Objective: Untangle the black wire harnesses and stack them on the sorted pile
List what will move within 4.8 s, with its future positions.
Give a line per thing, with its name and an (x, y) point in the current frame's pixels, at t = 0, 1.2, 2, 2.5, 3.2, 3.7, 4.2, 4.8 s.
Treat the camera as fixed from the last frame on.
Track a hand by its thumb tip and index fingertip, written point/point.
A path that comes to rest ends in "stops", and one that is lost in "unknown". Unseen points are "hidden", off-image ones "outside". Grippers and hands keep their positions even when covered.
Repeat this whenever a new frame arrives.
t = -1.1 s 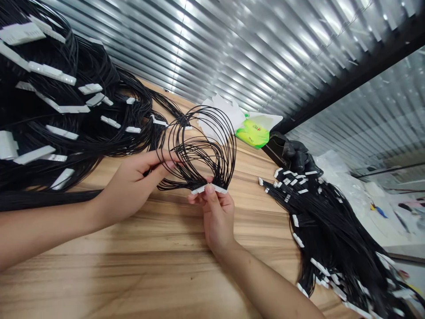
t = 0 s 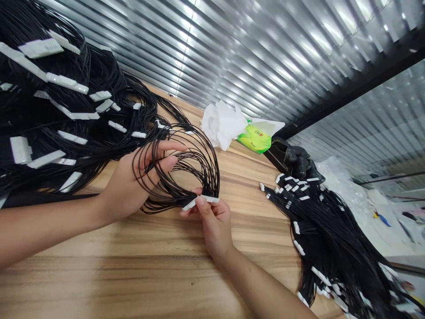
black wire harness with white connectors: (181, 170) (173, 176) (173, 177) (167, 180) stops
left hand: (178, 158)/(186, 151) (189, 180)/(192, 186) (192, 186)/(196, 195) (188, 178)/(193, 179) (193, 189)/(195, 195) (194, 192)/(195, 198) (193, 189)/(196, 195) (192, 194)/(196, 200)
right hand: (198, 196)/(191, 195) (194, 197)/(187, 203) (193, 198)/(186, 208) (189, 202)/(180, 198) (191, 199)/(186, 207) stops

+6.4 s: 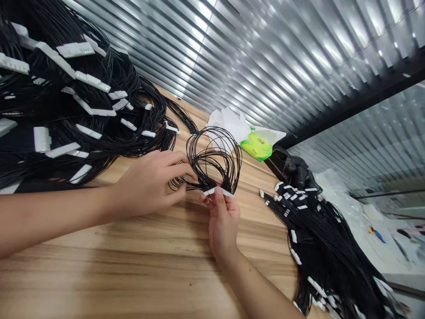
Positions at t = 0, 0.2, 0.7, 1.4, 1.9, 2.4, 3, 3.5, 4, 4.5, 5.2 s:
left hand: (186, 182)/(193, 180) (180, 176)/(189, 178) (191, 183)/(200, 187) (188, 186)/(202, 186) (187, 171)/(190, 177) (197, 186)/(196, 183) (193, 181)/(188, 176) (193, 185)/(187, 183) (182, 245)/(202, 254) (186, 171)/(194, 160) (190, 199)/(192, 207)

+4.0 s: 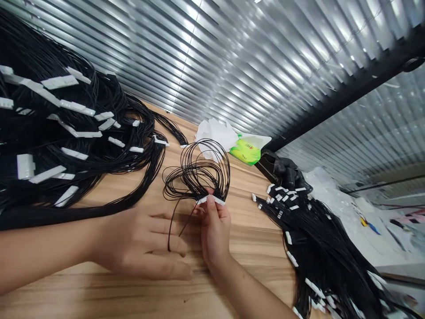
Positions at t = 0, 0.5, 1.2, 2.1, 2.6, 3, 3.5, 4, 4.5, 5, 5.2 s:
black wire harness with white connectors: (199, 175) (205, 174) (201, 174) (185, 181) (183, 181) (178, 179) (185, 185) (198, 181) (206, 179) (184, 194) (183, 196)
left hand: (172, 261)/(192, 268) (175, 184)/(183, 173) (180, 212)/(184, 220) (180, 191)/(187, 187) (182, 195)/(185, 192) (186, 258)/(196, 265) outside (188, 291)/(197, 292) (178, 237)/(199, 237) (182, 161)/(194, 160) (191, 154)/(208, 150)
right hand: (210, 196)/(205, 193) (213, 195)/(210, 192) (212, 195)/(208, 192) (196, 201)/(189, 198) (193, 203)/(186, 204) (191, 206)/(186, 207) (199, 203)/(193, 197) (209, 197)/(206, 192) (207, 198)/(200, 191) (199, 209)/(189, 195) (199, 209)/(190, 199)

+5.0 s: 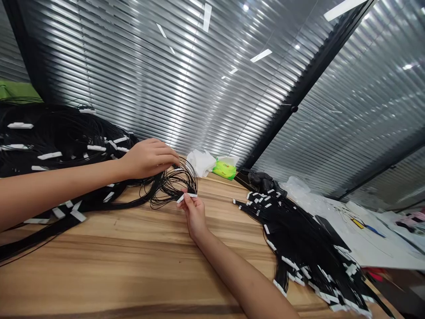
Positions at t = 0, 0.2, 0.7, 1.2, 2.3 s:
black wire harness with white connectors: (176, 183) (175, 183) (172, 183) (180, 180) (125, 153)
left hand: (173, 162)/(179, 164) (176, 158)/(184, 158) (178, 156)/(184, 156) (200, 281)/(207, 263) (87, 147)/(112, 149)
right hand: (186, 194)/(180, 190) (185, 193)/(181, 192) (182, 193)/(178, 194) (189, 191)/(186, 191) (138, 155)/(136, 161)

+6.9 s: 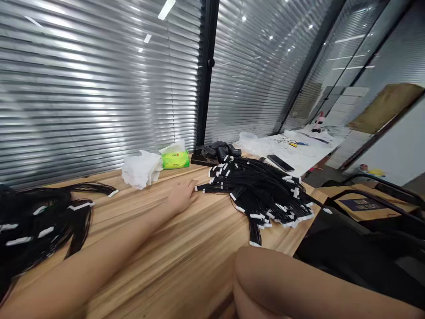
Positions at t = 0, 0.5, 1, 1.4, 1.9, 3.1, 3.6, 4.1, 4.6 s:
black wire harness with white connectors: (212, 184) (200, 183) (107, 188) (62, 209) (87, 243) (57, 302) (33, 296) (24, 298) (81, 243)
left hand: (198, 192)/(199, 183) (181, 169)/(182, 172) (58, 158)/(66, 165) (8, 234)/outside (81, 272)/(93, 262) unknown

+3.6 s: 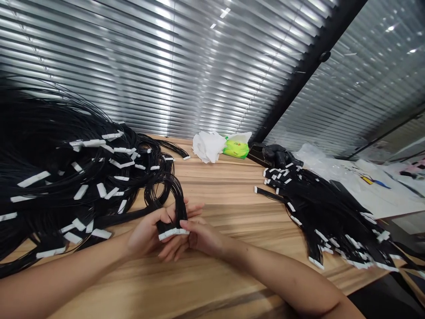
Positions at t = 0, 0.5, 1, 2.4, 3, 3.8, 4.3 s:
black wire harness with white connectors: (166, 199) (162, 198) (184, 180) (200, 171) (194, 173) (196, 172) (200, 172)
left hand: (172, 216)/(199, 204) (173, 214)/(188, 202) (180, 197)/(183, 200) (169, 183)/(174, 184) (179, 195)/(179, 195) (163, 183)/(160, 190) (168, 179)/(169, 177)
right hand: (179, 216)/(163, 240) (183, 213)/(169, 234) (197, 195)/(190, 209) (204, 189)/(200, 198) (200, 191)/(195, 202) (202, 189)/(196, 199) (207, 189)/(200, 196)

